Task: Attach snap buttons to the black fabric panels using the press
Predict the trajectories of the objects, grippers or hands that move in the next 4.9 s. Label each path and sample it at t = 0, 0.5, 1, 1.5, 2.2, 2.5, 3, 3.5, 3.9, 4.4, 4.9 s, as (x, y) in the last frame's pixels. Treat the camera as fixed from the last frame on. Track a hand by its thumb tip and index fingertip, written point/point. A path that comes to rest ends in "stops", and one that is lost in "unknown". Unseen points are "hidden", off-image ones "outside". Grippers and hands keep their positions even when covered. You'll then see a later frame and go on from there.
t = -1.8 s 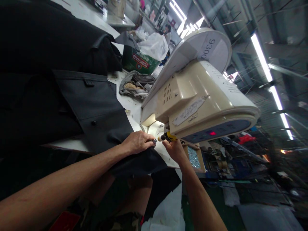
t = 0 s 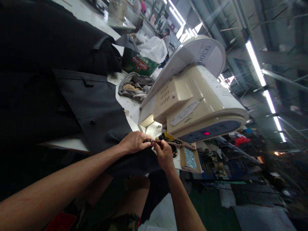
black fabric panel: (103, 123) (109, 124) (111, 123) (113, 123) (117, 124) (118, 125) (121, 124) (120, 126) (120, 127) (120, 131) (121, 137)
left hand: (151, 144)/(154, 143) (151, 144)/(153, 142) (153, 144)/(154, 142) (153, 145)/(153, 145) (153, 144)/(153, 144) (154, 145)/(155, 143) (154, 145)/(155, 143) (153, 146)/(155, 142) (155, 145)/(155, 141) (154, 145)/(153, 142) (151, 153)/(149, 145)
right hand: (153, 143)/(152, 143) (156, 143)/(154, 143) (157, 144)/(154, 143) (157, 142)/(154, 148) (160, 144)/(157, 142) (157, 146)/(156, 141) (156, 146)/(155, 142) (157, 145)/(155, 141) (157, 145)/(155, 141) (158, 145)/(155, 142) (148, 162)/(151, 153)

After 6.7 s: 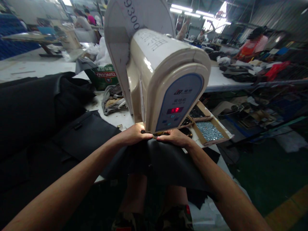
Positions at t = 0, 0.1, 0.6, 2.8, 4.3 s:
black fabric panel: (135, 154) (135, 154) (135, 155) (136, 153) (113, 143)
left hand: (153, 137)/(155, 134) (153, 136)/(155, 135) (153, 137)/(154, 136) (151, 138)/(152, 137) (115, 169)/(118, 160)
right hand: (158, 139)/(160, 139) (158, 139)/(158, 142) (158, 140)/(157, 141) (159, 141)/(156, 138) (188, 117)/(184, 115)

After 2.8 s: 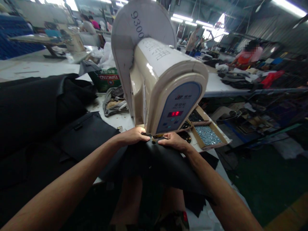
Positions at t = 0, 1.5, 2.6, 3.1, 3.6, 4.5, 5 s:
black fabric panel: (135, 155) (109, 147) stops
black snap cap: hidden hidden (177, 122) (161, 148) (153, 142) stops
left hand: (150, 140)/(151, 139) (114, 171)/(117, 162) stops
right hand: (158, 143)/(156, 141) (187, 121)/(183, 119) (178, 122)/(179, 122) (163, 147)/(164, 144) (156, 145)/(159, 141) (193, 127)/(194, 121) (205, 135)/(206, 136)

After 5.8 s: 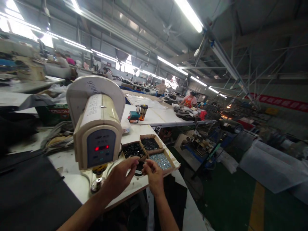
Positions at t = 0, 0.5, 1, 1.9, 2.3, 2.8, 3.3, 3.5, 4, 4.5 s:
black fabric panel: (31, 192) (31, 192) (31, 192) (31, 192) (31, 192) (31, 192) (31, 192) (31, 192) (31, 192) (37, 224)
silver snap part: (145, 163) hidden hidden (108, 182) (98, 180) (105, 179) (105, 180) (104, 180) (109, 179) hidden
black snap part: hidden hidden hidden (71, 198) (70, 199) (71, 195) (97, 181) (98, 180) hidden hidden
left hand: (135, 167)/(139, 160) (149, 147)/(150, 148) (151, 145)/(150, 146) (72, 201)/(77, 194) (66, 203)/(73, 200) (70, 198)/(76, 197) (97, 181)/(100, 179) (95, 182)/(99, 180) (67, 174)/(75, 167) (42, 203)/(64, 179)
right hand: (147, 164)/(145, 162) (130, 175)/(128, 177) (130, 178)/(130, 176) (110, 177)/(111, 178) (98, 180)/(98, 181) (110, 174)/(108, 172) (111, 175)/(108, 174) (110, 175)/(108, 174) (115, 174)/(113, 173) unknown

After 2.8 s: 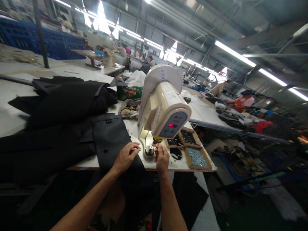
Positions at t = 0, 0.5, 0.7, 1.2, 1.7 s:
black fabric panel: (115, 142) (115, 142) (115, 142) (115, 142) (119, 155)
black snap part: (139, 148) (152, 146) (152, 146) hidden hidden
left hand: (140, 149)/(141, 150) (152, 146)/(153, 146) (151, 147)/(152, 147) (136, 134)/(139, 131) (122, 145)/(131, 137)

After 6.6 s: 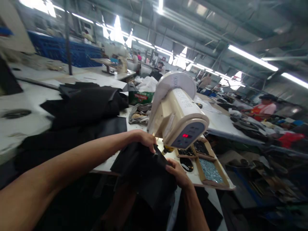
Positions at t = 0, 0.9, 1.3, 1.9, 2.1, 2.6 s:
black fabric panel: (144, 172) (94, 147) (102, 147) (97, 145) stops
right hand: (165, 169)/(162, 166) (122, 137)/(125, 143) (130, 139)/(131, 139) (122, 150)/(122, 148) stops

